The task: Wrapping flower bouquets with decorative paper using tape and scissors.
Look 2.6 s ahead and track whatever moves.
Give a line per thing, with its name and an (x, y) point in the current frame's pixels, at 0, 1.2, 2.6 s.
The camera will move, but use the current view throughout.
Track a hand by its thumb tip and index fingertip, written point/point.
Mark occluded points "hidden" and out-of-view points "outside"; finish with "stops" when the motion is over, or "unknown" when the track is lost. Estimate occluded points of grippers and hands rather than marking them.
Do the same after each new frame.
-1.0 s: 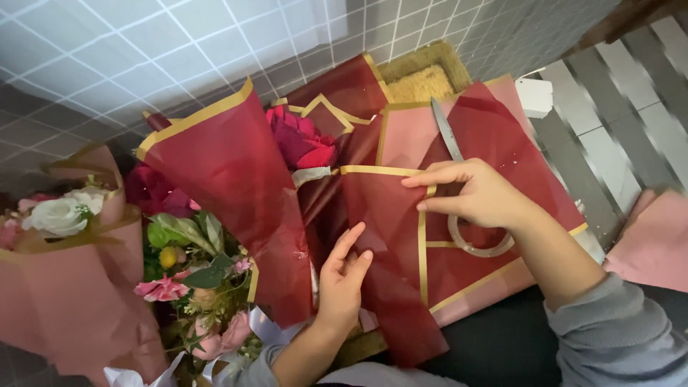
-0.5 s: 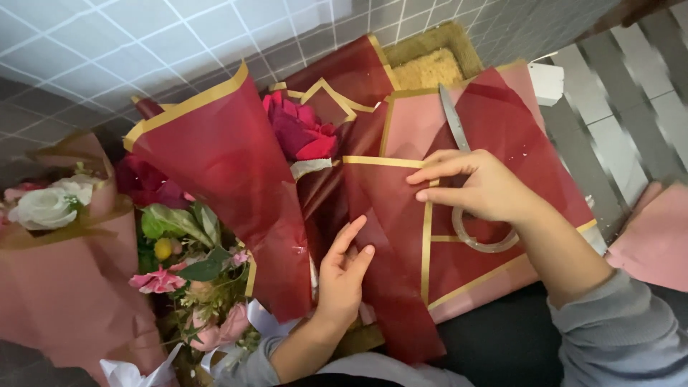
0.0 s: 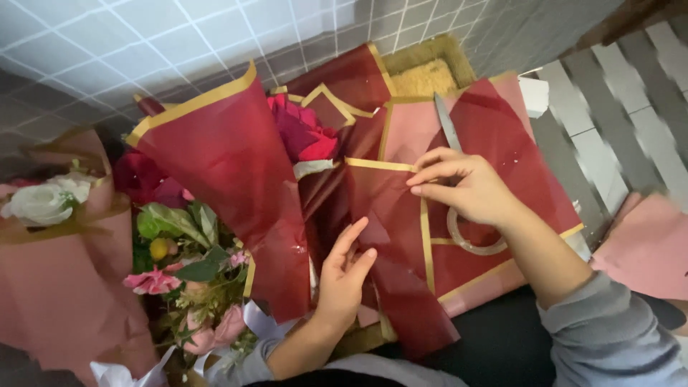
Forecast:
right hand: (416, 190)/(408, 184) (421, 200)/(410, 174) (436, 192)/(421, 171)

